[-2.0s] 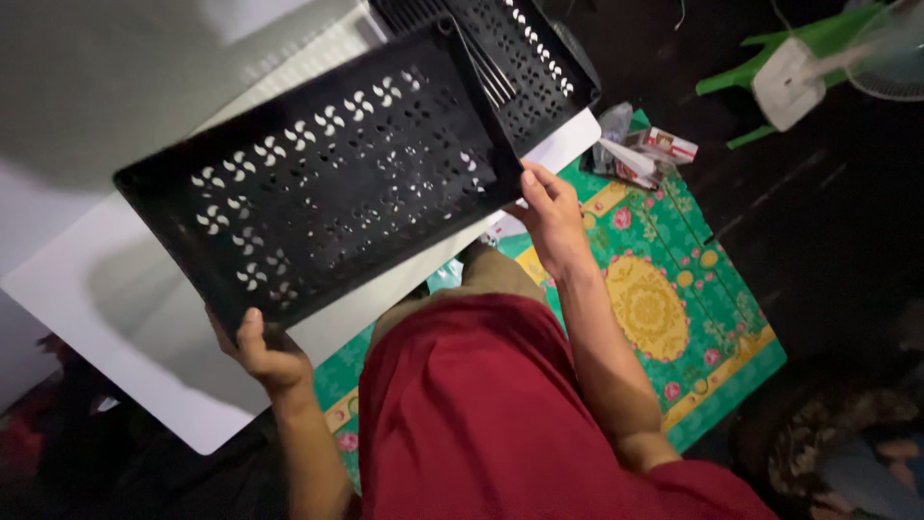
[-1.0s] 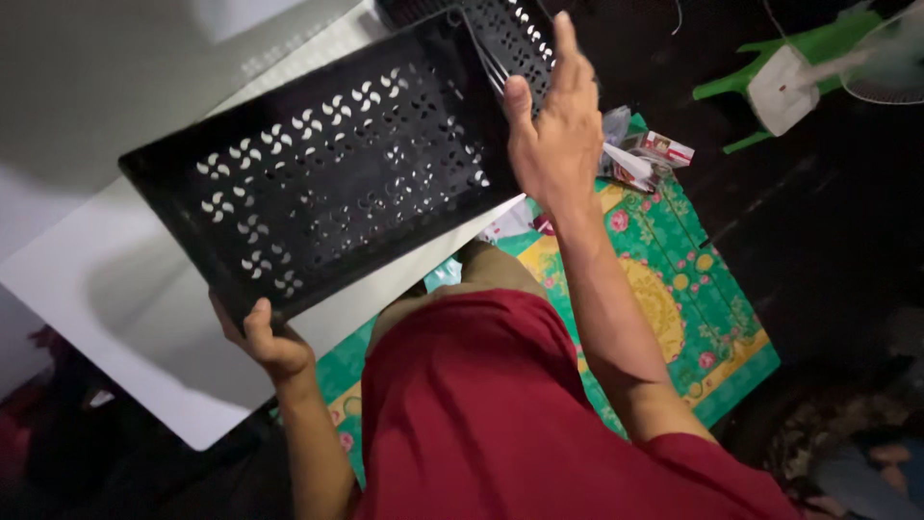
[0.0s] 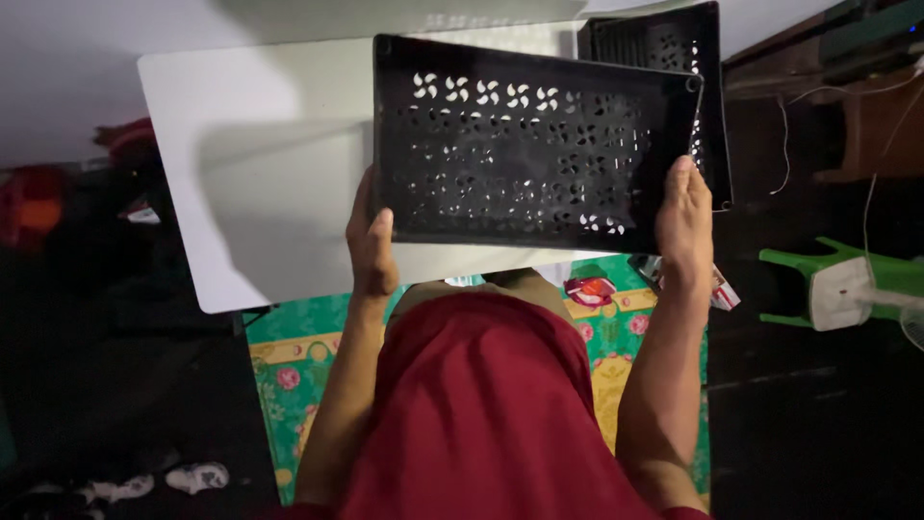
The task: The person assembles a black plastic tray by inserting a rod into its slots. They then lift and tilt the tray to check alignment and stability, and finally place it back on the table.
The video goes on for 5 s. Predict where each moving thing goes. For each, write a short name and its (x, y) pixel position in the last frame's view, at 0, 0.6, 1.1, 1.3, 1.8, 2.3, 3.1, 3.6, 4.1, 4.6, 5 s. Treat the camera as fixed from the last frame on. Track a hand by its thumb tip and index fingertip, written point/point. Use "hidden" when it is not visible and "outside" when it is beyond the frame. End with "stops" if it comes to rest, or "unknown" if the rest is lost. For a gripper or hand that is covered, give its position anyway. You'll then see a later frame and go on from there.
black perforated plastic tray: (531, 147) (536, 149) (540, 138) (537, 140) (518, 161) (498, 153) (514, 121) (488, 115) (479, 126) (510, 128) (514, 130)
left hand: (381, 214)/(380, 162) (356, 224)/(379, 178) (378, 220)/(381, 199) (378, 222)/(389, 209) (355, 214)/(340, 189) (337, 202)/(344, 193) (429, 272)/(424, 249) (419, 264)/(418, 239) (308, 200)/(316, 163) (383, 269)/(364, 200) (423, 279)/(399, 234)
right hand: (685, 154)/(664, 189) (680, 153)/(727, 127) (242, 228)/(236, 128) (243, 216)/(247, 117) (401, 296)/(390, 253) (443, 278)/(461, 280) (329, 250)/(341, 162) (426, 262)/(399, 192) (558, 235)/(542, 221) (449, 220)/(443, 182) (303, 266)/(309, 172)

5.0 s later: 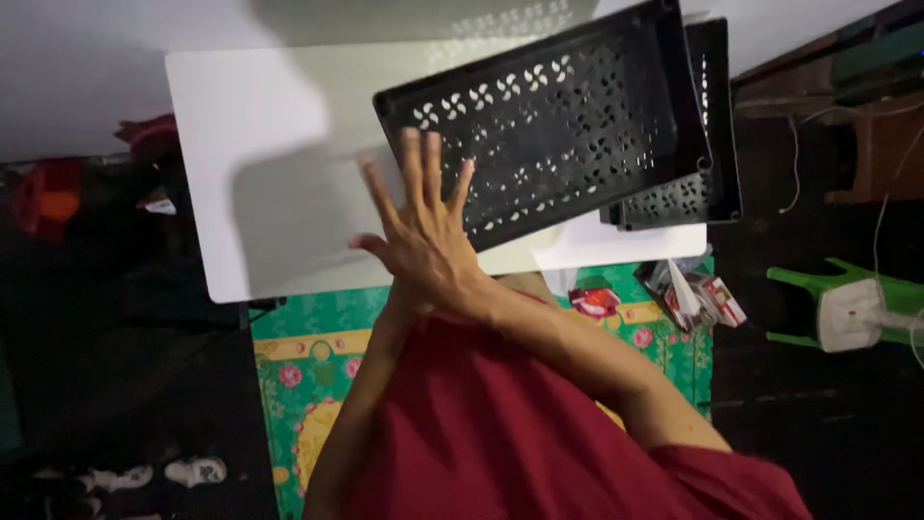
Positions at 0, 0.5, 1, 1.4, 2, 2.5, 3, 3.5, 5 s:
black perforated plastic tray: (546, 130) (499, 162) (486, 185) (491, 174) (483, 204) (476, 213) (480, 201) (488, 211) (500, 192)
left hand: (454, 270)/(433, 227) (353, 249)/(341, 206) (387, 199)/(361, 210) (387, 188)/(368, 199) (374, 166)/(309, 146) (381, 77)/(357, 122) (367, 64)/(341, 101) (417, 235)/(325, 186) (364, 232)/(341, 207)
right hand: (350, 249)/(363, 159) (652, 125)/(710, 95) (613, 193)/(637, 179) (605, 191)/(629, 180) (647, 151)/(654, 149) (598, 66)/(598, 121) (619, 79)/(618, 98) (603, 215)/(644, 191) (640, 252)/(677, 220)

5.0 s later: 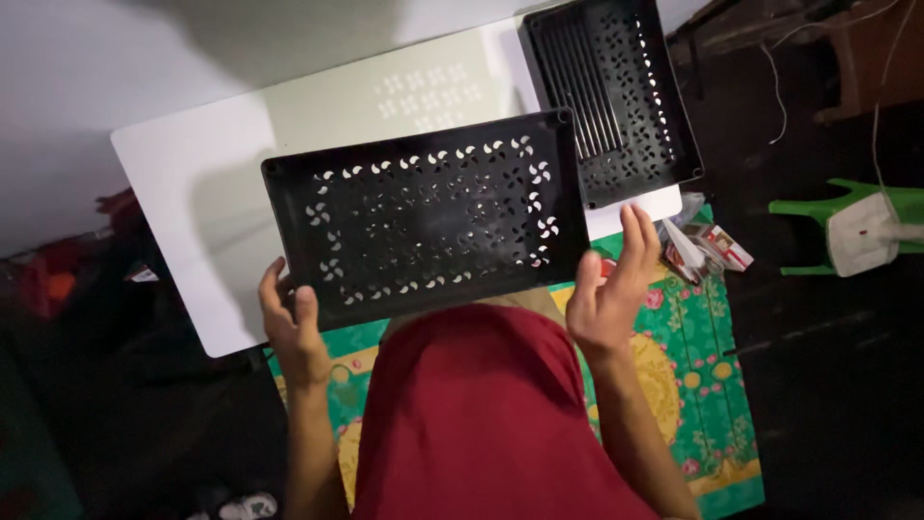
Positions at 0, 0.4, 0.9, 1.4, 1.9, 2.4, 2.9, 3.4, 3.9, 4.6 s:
left hand: (307, 284)/(282, 258) (313, 277)/(290, 266) (318, 275)/(279, 255) (270, 286)/(187, 267) (326, 253)/(190, 243) (321, 248)/(203, 244) (236, 99)/(149, 73) (301, 71)/(227, 69) (306, 62)/(257, 74) (555, 283)/(567, 234)
right hand: (592, 248)/(626, 205) (533, 279)/(591, 206) (527, 272)/(591, 194) (590, 234)/(638, 186) (565, 204)/(632, 157) (564, 199)/(600, 163) (611, 55)/(621, 32) (516, 51)/(533, 70) (541, 54)/(524, 97) (583, 198)/(546, 200)

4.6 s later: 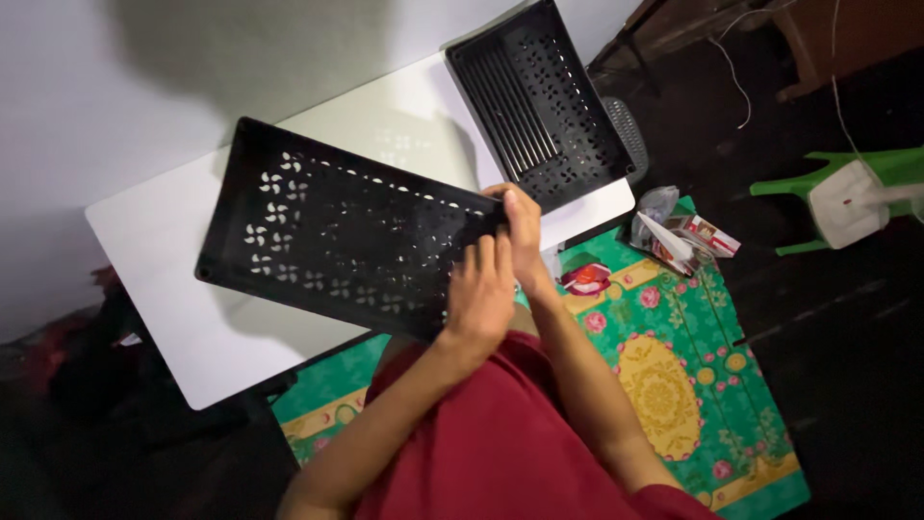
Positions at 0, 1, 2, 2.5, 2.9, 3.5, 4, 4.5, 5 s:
black perforated plastic tray: (355, 231) (395, 210) (401, 202) (370, 203) (362, 199) (350, 200) (364, 192) (370, 176) (372, 192)
left hand: (502, 277)/(502, 228) (526, 316)/(512, 316) (438, 287)/(366, 266) (435, 247)/(375, 211) (520, 266)/(496, 204) (539, 245)/(489, 195) (523, 253)/(494, 196) (470, 298)/(466, 225) (461, 289)/(409, 248)
right hand: (514, 193)/(485, 200) (486, 319)/(486, 308) (519, 206)/(536, 167) (494, 251)/(505, 231) (479, 294)/(468, 254) (486, 269)/(480, 240) (482, 270)/(461, 253) (463, 312)/(447, 281) (495, 164)/(515, 130)

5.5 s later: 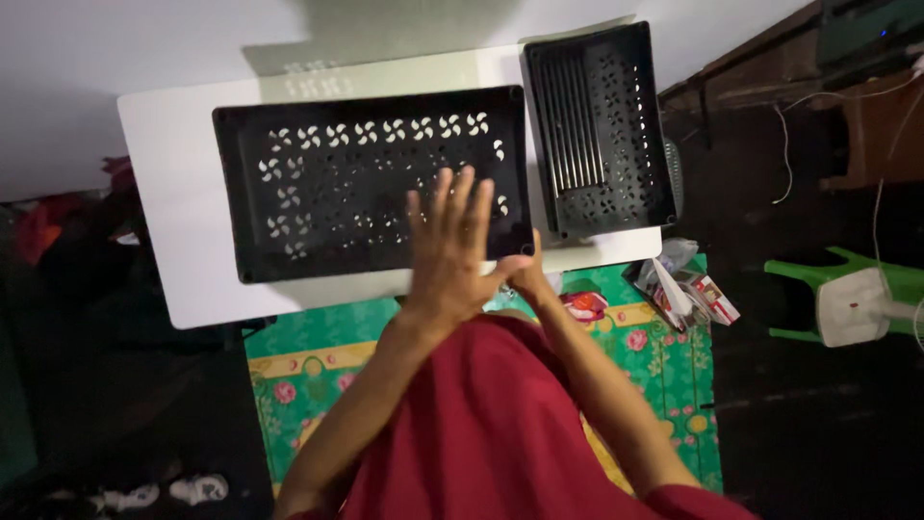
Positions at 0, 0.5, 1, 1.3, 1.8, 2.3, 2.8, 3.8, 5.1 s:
black perforated plastic tray: (375, 185) (371, 187) (356, 180) (358, 182) (363, 164) (351, 168) (358, 167) (360, 174) (388, 149)
black rod: hidden hidden hidden hidden hidden hidden hidden (599, 140) (594, 231)
left hand: (526, 257)/(477, 182) (533, 239)/(505, 175) (520, 231)/(510, 179) (522, 232)/(514, 176) (473, 286)/(491, 224) (459, 298)/(425, 265) (422, 295)/(421, 292) (413, 331)/(425, 315) (535, 230)/(524, 228)
right hand: (493, 235)/(487, 231) (490, 258)/(492, 228) (487, 261)/(484, 236) (473, 266)/(472, 240) (527, 221)/(524, 206) (479, 176)/(493, 202) (485, 174)/(485, 194) (599, 158)/(603, 160) (547, 208)/(551, 236)

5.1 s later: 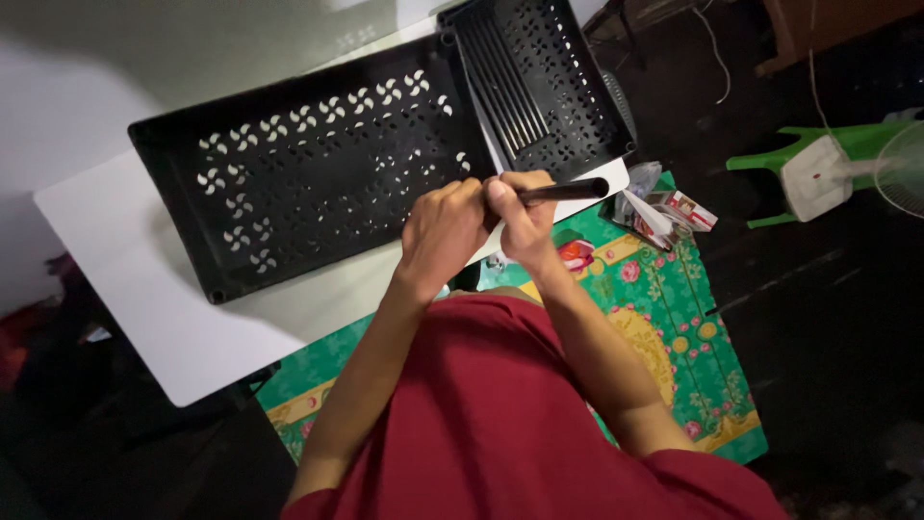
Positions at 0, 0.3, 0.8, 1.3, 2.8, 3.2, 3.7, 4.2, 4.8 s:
black perforated plastic tray: (315, 168) (317, 167) (315, 166) (313, 151) (300, 143) (307, 148) (328, 137) (306, 134) (302, 128)
black rod: (549, 192) (551, 183) (548, 198) (544, 180) (515, 144) (494, 183) (514, 189) (528, 182) (528, 167)
left hand: (491, 205)/(480, 207) (495, 216)/(480, 209) (496, 208)/(486, 199) (497, 209)/(483, 201) (480, 188)/(468, 184) (471, 192)/(464, 189) (484, 197)/(477, 191) (478, 202)/(469, 196) (482, 203)/(470, 198)
right hand: (494, 182)/(508, 209) (529, 205)/(545, 209) (490, 199)/(532, 214) (483, 187)/(524, 203) (442, 168)/(491, 176) (498, 133)/(474, 161) (517, 140)/(501, 180) (517, 151)/(499, 189) (515, 143)/(496, 179)

